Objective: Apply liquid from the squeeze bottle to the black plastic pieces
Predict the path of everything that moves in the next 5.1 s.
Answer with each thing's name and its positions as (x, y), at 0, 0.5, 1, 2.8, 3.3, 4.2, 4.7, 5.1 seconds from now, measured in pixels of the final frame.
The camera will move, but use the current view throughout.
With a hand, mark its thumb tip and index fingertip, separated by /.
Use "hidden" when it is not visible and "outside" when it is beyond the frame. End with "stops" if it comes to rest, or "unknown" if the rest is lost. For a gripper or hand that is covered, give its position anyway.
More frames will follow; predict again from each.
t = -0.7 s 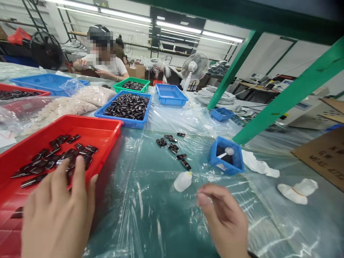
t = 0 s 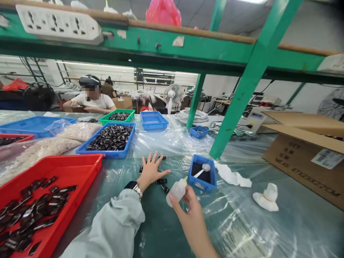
translucent squeeze bottle: (177, 192) (172, 198) (167, 206) hidden hidden (157, 238) (157, 235) (155, 235)
black plastic piece: hidden hidden (129, 204) (120, 236) (122, 247) (124, 254) (125, 247) (123, 252)
left hand: (163, 167)/(163, 157) (157, 185)/(156, 175) (128, 206)/(134, 193) (116, 242)/(127, 224) (118, 255)/(130, 232) outside/(131, 240) (120, 254)/(128, 248) outside/(128, 238)
right hand: (171, 192)/(174, 184) (167, 199)/(168, 191) (162, 208)/(164, 201) unknown

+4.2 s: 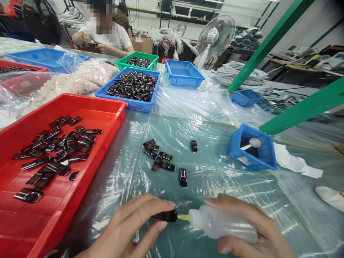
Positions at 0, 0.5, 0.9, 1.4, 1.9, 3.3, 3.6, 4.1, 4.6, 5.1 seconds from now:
translucent squeeze bottle: (223, 224) (221, 219) (220, 219) (218, 219) (219, 213) (208, 177) stops
black plastic piece: (166, 215) (165, 208) (163, 212) (163, 215) (160, 206) (156, 199) (160, 206) (164, 217) hidden hidden
black plastic piece: (156, 164) (156, 164) (156, 164) (156, 164) (156, 164) (156, 164) (156, 164) (156, 164) (156, 164) (155, 175)
left hand: (159, 219)/(174, 205) (160, 212)/(172, 213) (162, 218)/(170, 202) (163, 221)/(173, 210) (154, 211)/(165, 196) (155, 204)/(165, 193) (155, 208)/(168, 198) (157, 216)/(172, 206) (114, 183)/(116, 152) (153, 171)/(159, 165)
right hand: (214, 236)/(206, 204) (213, 235)/(208, 205) (213, 237)/(206, 205) (212, 233)/(205, 205) (214, 215)/(207, 194) (171, 195)/(170, 198) (170, 205)/(171, 209) (171, 213)/(172, 207) (216, 204)/(214, 206) (201, 175)/(206, 165)

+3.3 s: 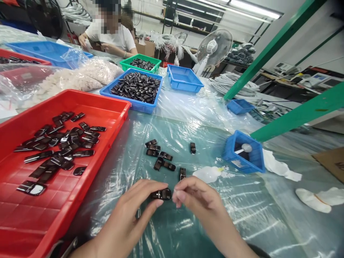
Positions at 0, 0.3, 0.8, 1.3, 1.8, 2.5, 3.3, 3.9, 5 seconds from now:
translucent squeeze bottle: (208, 174) (208, 174) (208, 174) (208, 174) (208, 176) (190, 194) (213, 200) (214, 204) (215, 205)
black plastic piece: (161, 194) (165, 199) (170, 209) hidden hidden hidden hidden hidden hidden
black plastic piece: (159, 163) (159, 163) (159, 163) (159, 163) (158, 173) (157, 193) (156, 186) (164, 201) (166, 204)
left hand: (159, 198)/(169, 188) (160, 202)/(172, 193) (163, 208)/(176, 200) (124, 177)/(128, 148) (155, 170)/(160, 164) (164, 185)/(163, 196) (160, 190)/(165, 180) (170, 205)/(175, 195) (174, 212)/(176, 195)
right hand: (175, 190)/(174, 193) (176, 198)/(175, 202) (177, 204)/(177, 200) (217, 197)/(215, 198) (200, 174)/(205, 166) (186, 194)/(177, 185) (201, 205)/(201, 186) (208, 219)/(203, 191) (210, 222)/(204, 192)

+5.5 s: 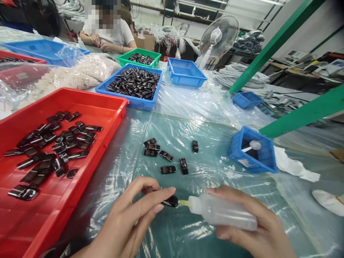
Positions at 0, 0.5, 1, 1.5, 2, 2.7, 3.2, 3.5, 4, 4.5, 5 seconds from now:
translucent squeeze bottle: (223, 212) (224, 212) (221, 210) (206, 173) (205, 174) (205, 174) (205, 174) (205, 174) (205, 174) (209, 178) (207, 189)
black plastic piece: (168, 201) (167, 202) (166, 202) (147, 175) (150, 180) (164, 205) (173, 225) hidden hidden hidden hidden
black plastic piece: (150, 153) (150, 153) (150, 153) (150, 153) (150, 153) (150, 153) (150, 153) (150, 153) (150, 153) (149, 170) (147, 195)
left hand: (154, 201)/(174, 189) (159, 206)/(170, 193) (158, 203)/(169, 192) (143, 179)/(149, 170) (148, 185)/(154, 175) (155, 205)/(169, 195) (158, 223)/(175, 210) unknown
right hand: (214, 225)/(210, 195) (215, 223)/(211, 196) (210, 222)/(211, 196) (202, 178)/(206, 168) (170, 194)/(154, 190) (183, 209)/(186, 214) (182, 224)/(183, 217) (187, 231)/(188, 223) (228, 176)/(231, 166) (206, 180)/(206, 168) (204, 191)/(199, 172)

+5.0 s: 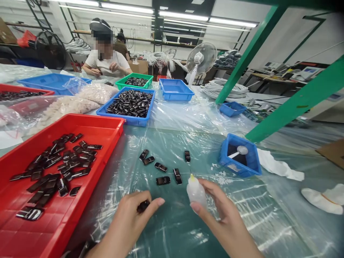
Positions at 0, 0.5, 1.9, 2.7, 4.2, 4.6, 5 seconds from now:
translucent squeeze bottle: (197, 195) (198, 212) hidden (200, 219) (207, 207) (198, 183) (198, 183)
black plastic piece: (143, 206) (146, 194) (154, 215) (156, 218) (149, 200) (136, 185) (139, 185)
left hand: (160, 195)/(146, 215) (155, 198)/(157, 189) (164, 223)/(164, 209) (165, 224)/(164, 219) (150, 204)/(158, 192) (135, 186)/(144, 185) (138, 185)/(147, 185)
right hand: (193, 196)/(189, 180) (192, 214)/(188, 200) unknown

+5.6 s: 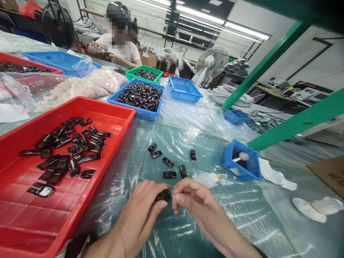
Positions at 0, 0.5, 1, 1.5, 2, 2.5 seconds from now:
black plastic piece: (163, 196) (170, 213) hidden hidden hidden hidden
left hand: (165, 200)/(172, 190) (172, 225)/(178, 203) (155, 182)/(153, 162) (172, 181)/(174, 170) stops
right hand: (174, 192)/(175, 197) (175, 209)/(172, 205) (235, 184)/(231, 189) (223, 176)/(225, 167) (200, 181)/(202, 171) (196, 182)/(197, 173)

